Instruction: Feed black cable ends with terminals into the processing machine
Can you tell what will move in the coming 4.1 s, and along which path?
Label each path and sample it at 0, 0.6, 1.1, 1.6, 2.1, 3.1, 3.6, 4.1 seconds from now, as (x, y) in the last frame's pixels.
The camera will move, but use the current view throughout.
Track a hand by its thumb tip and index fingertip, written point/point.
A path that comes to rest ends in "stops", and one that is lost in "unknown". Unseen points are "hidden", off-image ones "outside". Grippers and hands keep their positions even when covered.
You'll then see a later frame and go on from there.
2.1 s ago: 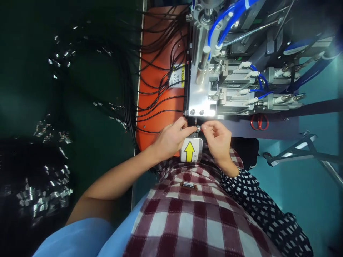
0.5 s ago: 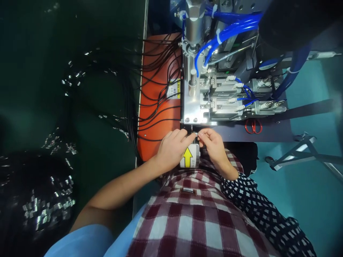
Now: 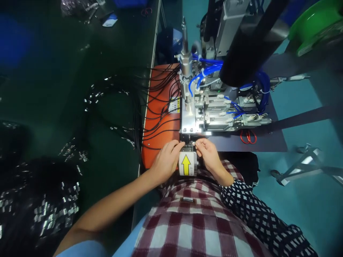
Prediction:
black cable with stripped wire ends: (153, 148) (152, 143) (158, 134) stops
black cable with stripped wire ends: hidden hidden (145, 164) (147, 163) (153, 149) (156, 149) stops
left hand: (179, 153)/(185, 144) (173, 152)/(174, 140) (150, 174)/(148, 180) (162, 167)/(163, 170) (189, 165)/(191, 159) (200, 155)/(197, 157) (200, 156)/(200, 156) (200, 159)/(201, 155)
right hand: (196, 141)/(197, 145) (209, 141)/(206, 143) (217, 144)/(215, 146) (210, 150)/(208, 155) (198, 160)/(199, 166) (196, 159)/(197, 161) (195, 159)/(197, 162) (195, 160)/(198, 164)

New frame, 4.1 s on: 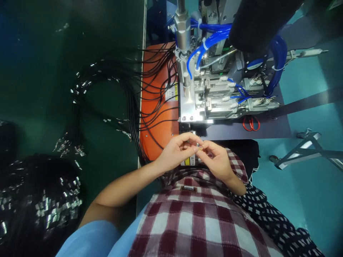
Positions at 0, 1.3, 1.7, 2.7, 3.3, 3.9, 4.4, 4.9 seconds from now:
left hand: (202, 148)/(203, 144) (201, 149)/(198, 148) (200, 149)/(198, 148) (199, 144)/(196, 145) (197, 142)/(193, 143) (198, 143)/(195, 143) (197, 141)/(194, 145) (185, 137)/(192, 134)
right hand: (196, 149)/(199, 154) (203, 146)/(203, 149) (203, 146)/(203, 150) (200, 146)/(201, 145) (196, 146)/(196, 144) (199, 142)/(200, 147) (197, 143)/(199, 148) (196, 132)/(198, 136)

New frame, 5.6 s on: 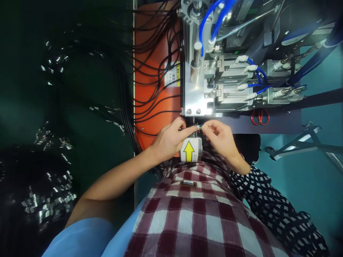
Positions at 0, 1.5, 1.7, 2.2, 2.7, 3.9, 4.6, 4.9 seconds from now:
right hand: (202, 127)/(203, 130) (201, 126)/(203, 131) (202, 126)/(203, 130) (204, 127)/(203, 128) (204, 126)/(203, 129) (209, 126)/(208, 130) (203, 127)/(202, 130) (204, 125)/(205, 129)

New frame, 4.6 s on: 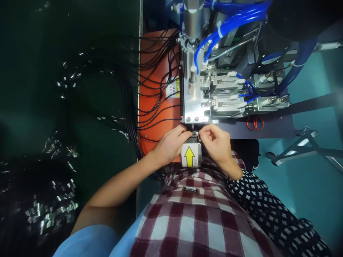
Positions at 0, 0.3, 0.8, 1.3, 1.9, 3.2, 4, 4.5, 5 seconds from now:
black cable with stripped wire ends: (151, 141) (151, 141) (151, 141) (151, 140) (151, 141) (154, 141) (153, 136) (155, 121) (155, 121)
left hand: (185, 137)/(192, 135) (185, 138)/(191, 136) (186, 137)/(192, 135) (186, 138)/(192, 135) (188, 138)/(191, 136) (189, 140)/(196, 134) (173, 150)/(173, 135) (167, 141)/(175, 139) (157, 170)/(162, 169)
right hand: (201, 132)/(201, 136) (202, 131)/(204, 135) (203, 137)/(201, 139) (201, 135)/(201, 138) (198, 130)/(201, 135) (200, 130)/(202, 134) (211, 128)/(207, 134) (220, 133)/(218, 138) (222, 138)/(221, 145)

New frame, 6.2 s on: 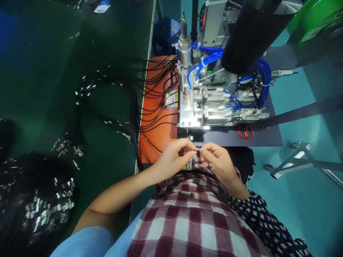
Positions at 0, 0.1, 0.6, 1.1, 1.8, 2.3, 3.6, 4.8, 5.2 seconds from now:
left hand: (197, 152)/(196, 154) (197, 152)/(195, 154) (195, 146)/(192, 150) (194, 153)/(193, 155) (193, 151)/(195, 154) (195, 149)/(196, 147) (194, 150)/(195, 149) (194, 147)/(188, 149) (194, 149)/(188, 149)
right hand: (201, 150)/(201, 154) (199, 151)/(199, 154) (193, 154)/(194, 158) (205, 148)/(202, 145) (204, 152)/(198, 153) (194, 150)/(195, 154) (195, 152)/(196, 154) (194, 148)/(194, 149) (193, 148)/(194, 149)

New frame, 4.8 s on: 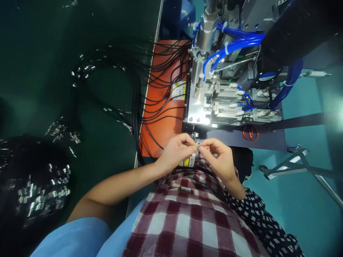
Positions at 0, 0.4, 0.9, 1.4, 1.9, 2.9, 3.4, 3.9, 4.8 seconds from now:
right hand: (201, 147)/(200, 148) (199, 146)/(200, 148) (199, 146)/(200, 148) (199, 146)/(200, 148) (199, 146)/(200, 148) (199, 146)/(200, 149) (203, 145)/(201, 142) (200, 145)/(202, 150) (203, 147)/(205, 153)

